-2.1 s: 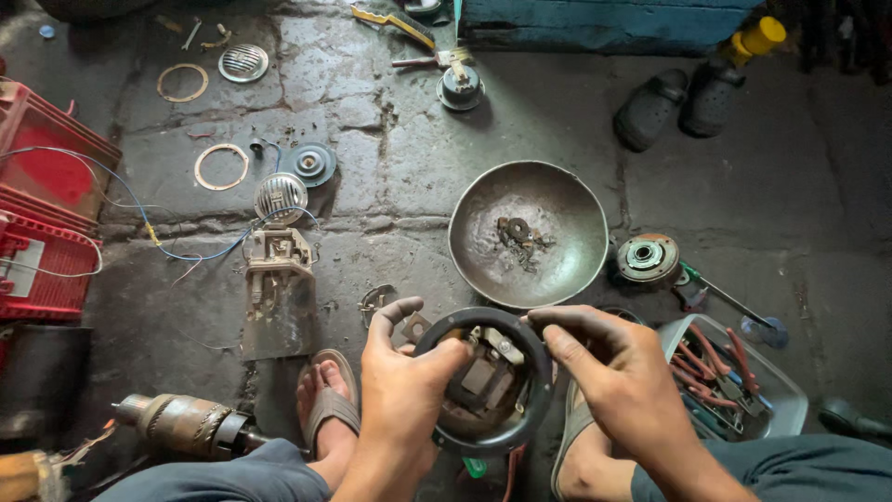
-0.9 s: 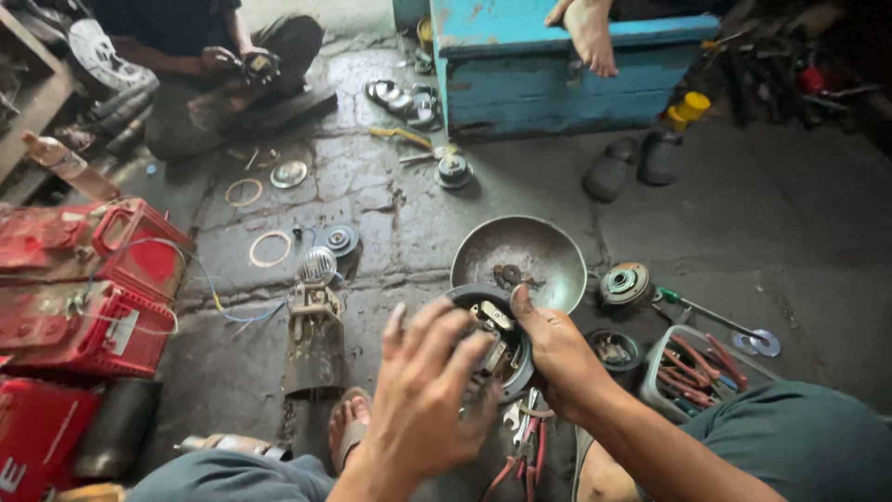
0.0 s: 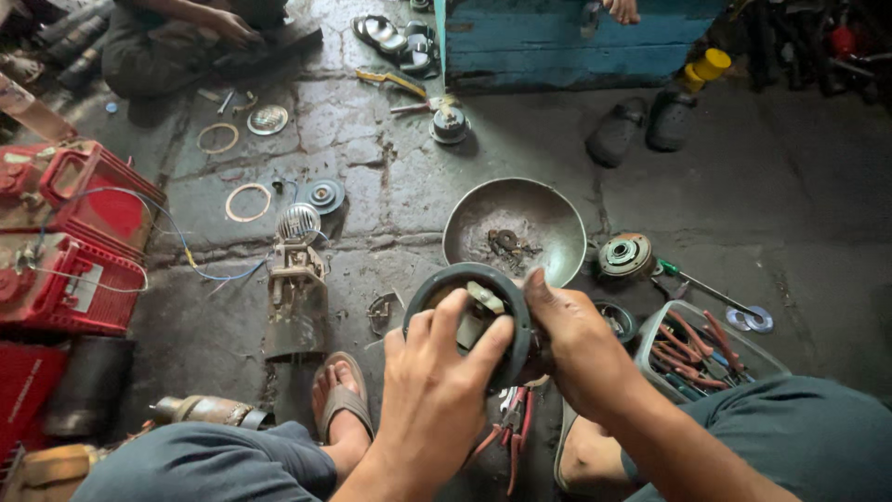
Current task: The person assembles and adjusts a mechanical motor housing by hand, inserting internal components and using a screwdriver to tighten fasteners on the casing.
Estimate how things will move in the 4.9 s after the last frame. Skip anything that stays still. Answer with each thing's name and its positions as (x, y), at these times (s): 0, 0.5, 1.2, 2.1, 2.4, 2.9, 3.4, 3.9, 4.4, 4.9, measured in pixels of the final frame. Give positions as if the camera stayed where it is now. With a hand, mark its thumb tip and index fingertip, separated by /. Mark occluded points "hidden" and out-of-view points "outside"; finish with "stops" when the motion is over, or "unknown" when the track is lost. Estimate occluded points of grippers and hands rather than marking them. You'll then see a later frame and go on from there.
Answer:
round black motor housing: (468, 326) (406, 303) (449, 323) (452, 321) (452, 321) (449, 318) stops
left hand: (482, 367)/(507, 316) (447, 343)/(428, 292) (461, 375)/(462, 309) (459, 374)/(465, 313) (459, 370)/(462, 313) (455, 364)/(458, 301) (452, 365)/(458, 300) (455, 374)/(459, 308) stops
right hand: (535, 266)/(486, 307) (499, 298)/(479, 302) (500, 316)/(501, 323) (493, 330)/(493, 326) (494, 317)/(485, 336) (494, 313)/(486, 329) (497, 309)/(480, 320) (507, 304)/(494, 311) (502, 315)/(488, 316) (501, 317)/(485, 326)

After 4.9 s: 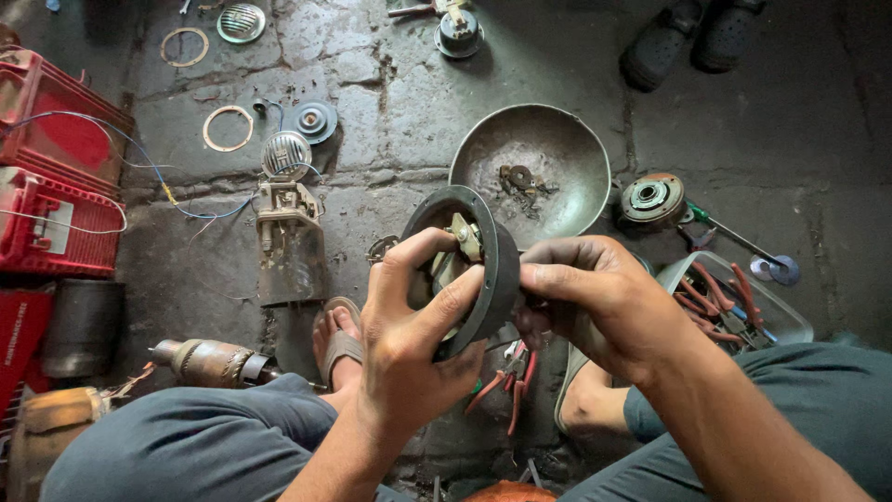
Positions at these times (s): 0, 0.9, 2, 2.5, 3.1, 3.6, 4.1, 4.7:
round black motor housing: (461, 271) (463, 270) (467, 276) (467, 275) (437, 257) (476, 276) (495, 300) (479, 311)
left hand: (473, 332)/(481, 264) (479, 335)/(486, 264) (488, 324)/(487, 266) (488, 328)/(486, 267) (468, 316)/(471, 248) (494, 323)/(518, 278) (428, 251)/(447, 228) (418, 263)/(428, 255)
right hand: (531, 269)/(511, 278) (534, 278)/(520, 271) (534, 279)/(517, 287) (536, 282)/(519, 276) (475, 304)/(466, 292) (544, 253)/(511, 263) (555, 261)/(520, 271) (517, 268)/(492, 286)

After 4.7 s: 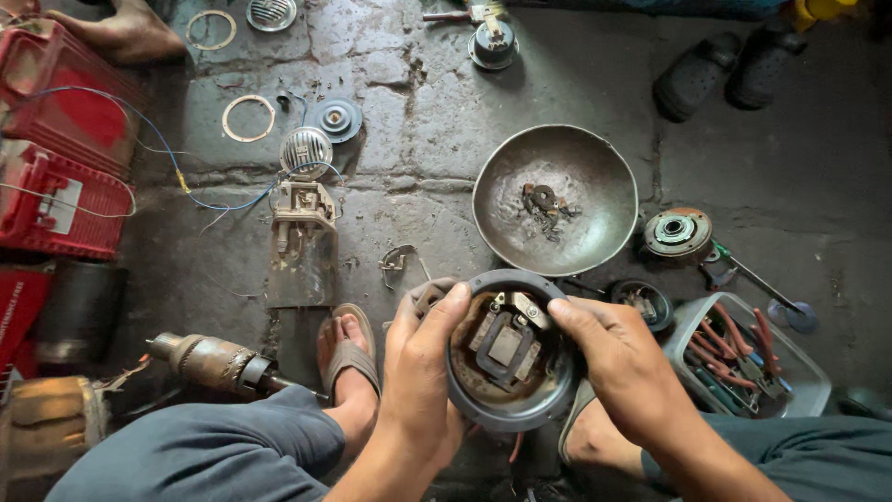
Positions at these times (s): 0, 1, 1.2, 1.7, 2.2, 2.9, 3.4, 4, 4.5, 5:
left hand: (452, 293)/(459, 283) (505, 329)/(463, 289) (504, 327)/(462, 288) (500, 330)/(463, 296) (498, 331)/(462, 303) (499, 330)/(461, 302) (501, 329)/(462, 300) (501, 328)/(463, 303) (497, 327)/(462, 303) (508, 331)/(460, 297)
right hand: (554, 307)/(522, 319) (537, 334)/(552, 307) (535, 338)/(551, 308) (535, 342)/(550, 310) (529, 345)/(542, 315) (531, 339)/(540, 311) (530, 344)/(539, 316) stops

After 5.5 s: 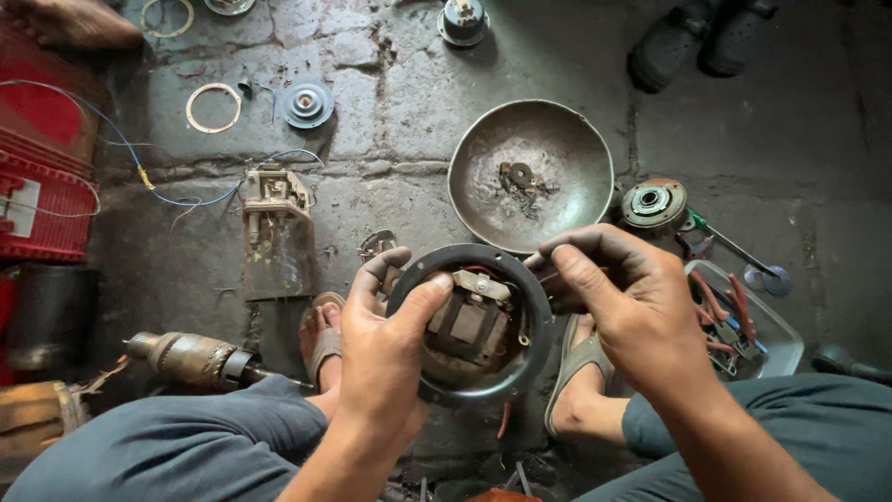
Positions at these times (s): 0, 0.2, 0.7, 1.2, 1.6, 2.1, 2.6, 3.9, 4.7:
round black motor housing: (470, 322) (469, 324) (468, 329) (408, 328) (392, 370) (337, 391) (408, 393) (412, 400) (398, 398)
yellow-shaft screwdriver with green handle: hidden hidden hidden hidden (447, 305) (573, 337) (596, 319) stops
left hand: (435, 283)/(412, 252) (439, 283)/(409, 253) (436, 289)/(405, 252) (358, 274)/(359, 212) (321, 308)/(363, 220) (266, 321)/(381, 232) (347, 318)/(439, 257) (357, 337)/(444, 272) (336, 331)/(436, 270)
right hand: (563, 254)/(543, 254) (559, 261)/(536, 263) (557, 265)/(519, 263) (470, 390)/(466, 377) (459, 322)/(460, 311) (607, 345)/(578, 321) (632, 334)/(620, 297) (651, 317)/(630, 276) (636, 331)/(649, 282)

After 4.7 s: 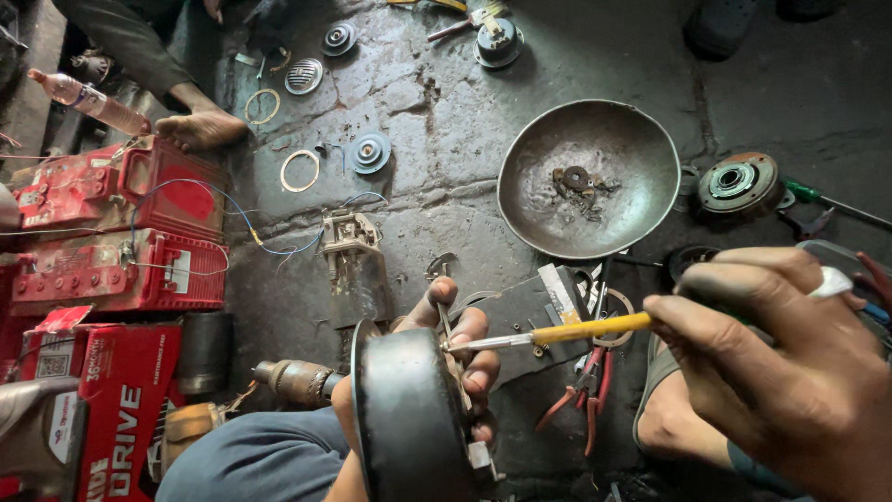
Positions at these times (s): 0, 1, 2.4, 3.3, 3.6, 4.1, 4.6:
round black motor housing: (411, 414) (384, 408) (448, 333) (467, 325) (468, 329) (505, 340) (527, 330)
yellow-shaft screwdriver with green handle: (613, 325) (597, 326) (567, 281) (574, 248) (586, 245) (494, 427) (457, 414)
left hand: (352, 357)/(443, 294) (344, 336)/(421, 287) (404, 304)/(433, 280) (406, 292)/(405, 275) (412, 292)/(405, 276) (417, 294)/(437, 284) (411, 304)/(465, 292)
right hand: (664, 338)/(658, 285) (661, 368)/(654, 300) (602, 295)/(582, 274) (596, 267)/(585, 267) (597, 288)/(579, 292) (509, 408)/(476, 363) (501, 395)/(419, 308)

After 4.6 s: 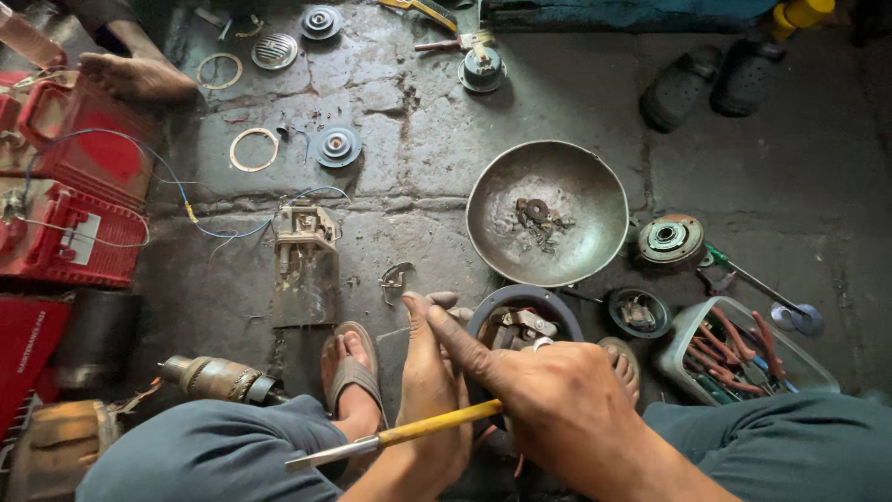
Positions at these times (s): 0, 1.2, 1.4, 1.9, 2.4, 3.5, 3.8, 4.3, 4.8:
round black motor housing: (524, 342) (475, 324) (497, 325) (539, 372) (540, 381) (529, 384) (529, 397) (525, 393) (532, 398)
yellow-shaft screwdriver with green handle: (460, 417) (601, 267) (638, 252) (595, 241) (697, 227) (607, 281) (611, 292) (598, 308) (584, 323)
left hand: (405, 306)/(455, 301) (381, 298)/(403, 287) (399, 307)/(406, 301) (479, 318)/(529, 351) (523, 373)/(527, 326) (492, 347)/(506, 346) (492, 357)/(506, 352) (500, 374)/(496, 362) (494, 365)/(501, 354)
right hand: (496, 402)/(438, 307) (565, 303)/(553, 288) (571, 304)/(564, 294) (575, 315)/(560, 300) (653, 293)/(631, 273) (558, 325)/(553, 320) (560, 346)/(551, 340) (567, 352)/(560, 347) (567, 360)/(559, 350)

